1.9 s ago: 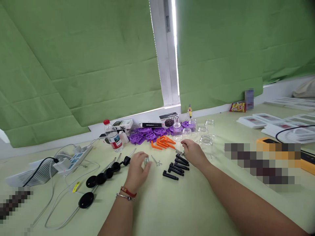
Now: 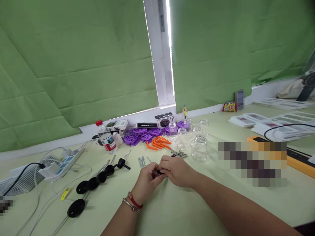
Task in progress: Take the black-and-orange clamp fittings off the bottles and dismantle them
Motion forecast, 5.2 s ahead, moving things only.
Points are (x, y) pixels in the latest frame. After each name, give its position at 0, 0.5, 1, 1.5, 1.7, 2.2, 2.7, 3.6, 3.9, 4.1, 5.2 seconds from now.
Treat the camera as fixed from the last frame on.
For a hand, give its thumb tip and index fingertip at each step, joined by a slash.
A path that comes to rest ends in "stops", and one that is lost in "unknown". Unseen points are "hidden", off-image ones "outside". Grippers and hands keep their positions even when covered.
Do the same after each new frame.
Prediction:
black L-shaped plastic fitting: (159, 172) (160, 175) (160, 175) (150, 168) (145, 165) (150, 168) (153, 170) (159, 174) (158, 176) (158, 176) (130, 186)
left hand: (165, 175)/(163, 173) (164, 172)/(164, 173) (163, 171)/(161, 173) (151, 163)/(151, 165) (145, 160)/(145, 161) (151, 164)/(151, 165) unknown
right hand: (165, 170)/(162, 174) (169, 164)/(166, 166) (184, 159)/(182, 158) (187, 159)/(183, 158) (188, 159)/(184, 158) (187, 158)/(182, 156) (186, 158)/(183, 160) (163, 167)/(156, 161) (163, 172)/(158, 177) (165, 170)/(158, 174) (184, 159)/(180, 161)

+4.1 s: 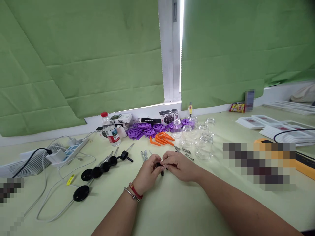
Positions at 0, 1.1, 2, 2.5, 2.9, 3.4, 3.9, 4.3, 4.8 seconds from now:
black L-shaped plastic fitting: (161, 170) (133, 177) (130, 175) stops
black L-shaped plastic fitting: (175, 167) (175, 167) (176, 169) (170, 171) (163, 166) stops
left hand: (164, 166)/(162, 164) (134, 168)/(132, 170) (170, 172)/(172, 170) (164, 171)/(167, 169) (163, 167)/(165, 162) (165, 169)/(166, 160) (166, 169)/(167, 161) (166, 170)/(168, 162) (166, 170)/(170, 166)
right hand: (168, 165)/(161, 168) (186, 156)/(183, 158) (185, 155)/(183, 158) (185, 156)/(182, 158) (182, 155)/(183, 159) (182, 155)/(182, 158) (182, 155)/(179, 155) (183, 155)/(180, 157) (172, 153)/(171, 157)

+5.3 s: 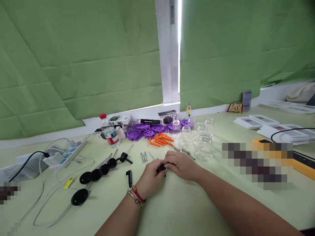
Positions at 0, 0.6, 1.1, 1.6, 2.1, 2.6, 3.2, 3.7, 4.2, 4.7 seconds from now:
black L-shaped plastic fitting: (161, 168) (162, 169) (162, 169) (161, 169) (163, 173) (160, 179) (146, 179) hidden hidden hidden
black L-shaped plastic fitting: (175, 167) (175, 167) (175, 167) (175, 167) (175, 167) (175, 167) (171, 166) (162, 167) (161, 171) (161, 172)
left hand: (166, 171)/(170, 167) (166, 172)/(168, 170) (165, 172)/(168, 170) (165, 170)/(168, 171) (166, 170)/(165, 161) (160, 171)/(159, 172) (144, 166)/(145, 171) (162, 170)/(161, 162) (166, 171)/(166, 173) (165, 172)/(166, 173)
right hand: (167, 164)/(164, 168) (192, 153)/(189, 156) (193, 156)/(188, 154) (166, 163)/(162, 162) (167, 167)/(163, 170) (179, 147)/(174, 149) (175, 171)/(177, 169) (167, 170)/(168, 172) (180, 151)/(178, 153) (177, 154)/(176, 157)

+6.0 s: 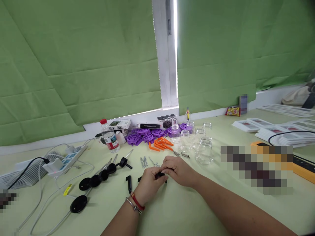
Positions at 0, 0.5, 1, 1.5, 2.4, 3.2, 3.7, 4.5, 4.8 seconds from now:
left hand: (168, 177)/(170, 178) (169, 176)/(169, 179) (168, 176)/(168, 178) (168, 177)/(167, 181) (167, 176)/(166, 180) (167, 177)/(164, 181) (167, 177)/(164, 182) (163, 174)/(162, 170) (161, 174)/(160, 171)
right hand: (165, 169)/(161, 174) (165, 173)/(161, 178) (177, 151)/(174, 153) (180, 157)/(178, 159) (165, 169)/(160, 162) (167, 167)/(163, 168) (168, 167)/(163, 170) (166, 174)/(158, 174) (179, 150)/(173, 150)

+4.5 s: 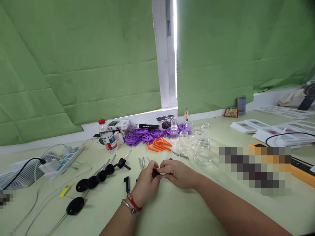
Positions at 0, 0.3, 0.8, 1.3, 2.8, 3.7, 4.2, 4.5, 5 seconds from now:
black L-shaped plastic fitting: (156, 173) (157, 178) (152, 186) hidden hidden hidden hidden hidden hidden
black L-shaped plastic fitting: (176, 171) (176, 171) (173, 170) (173, 173) (162, 176) stops
left hand: (162, 175)/(161, 171) (160, 175)/(159, 172) (156, 180)/(154, 181) (147, 175)/(147, 177) (164, 175)/(168, 175) (164, 176)/(168, 176) (164, 176)/(168, 175) (164, 176)/(169, 174) (164, 176)/(167, 177)
right hand: (165, 175)/(157, 176) (177, 151)/(172, 151) (177, 171)/(177, 170) (179, 176)/(177, 174) (177, 161)/(174, 162) (176, 159)/(174, 162) (167, 165)/(165, 168) (165, 172)/(161, 175) (178, 154)/(174, 155)

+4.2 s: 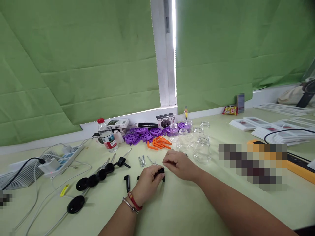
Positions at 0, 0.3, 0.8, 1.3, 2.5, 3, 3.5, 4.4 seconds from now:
black L-shaped plastic fitting: (161, 173) (162, 174) (161, 173) (161, 174) (166, 183) (159, 180) (152, 183) (144, 178)
left hand: (164, 173)/(168, 173) (164, 173)/(169, 172) (164, 173)/(167, 175) (164, 174)/(166, 175) (164, 176)/(165, 180) (156, 172)/(154, 180) (150, 173)/(151, 180) (168, 176)/(174, 167)
right hand: (167, 162)/(164, 166) (165, 170)/(161, 173) (178, 152)/(173, 153) (180, 156)/(176, 156) (165, 173)/(163, 177) (177, 150)/(172, 150) (175, 159)/(173, 162) (174, 159)/(171, 161)

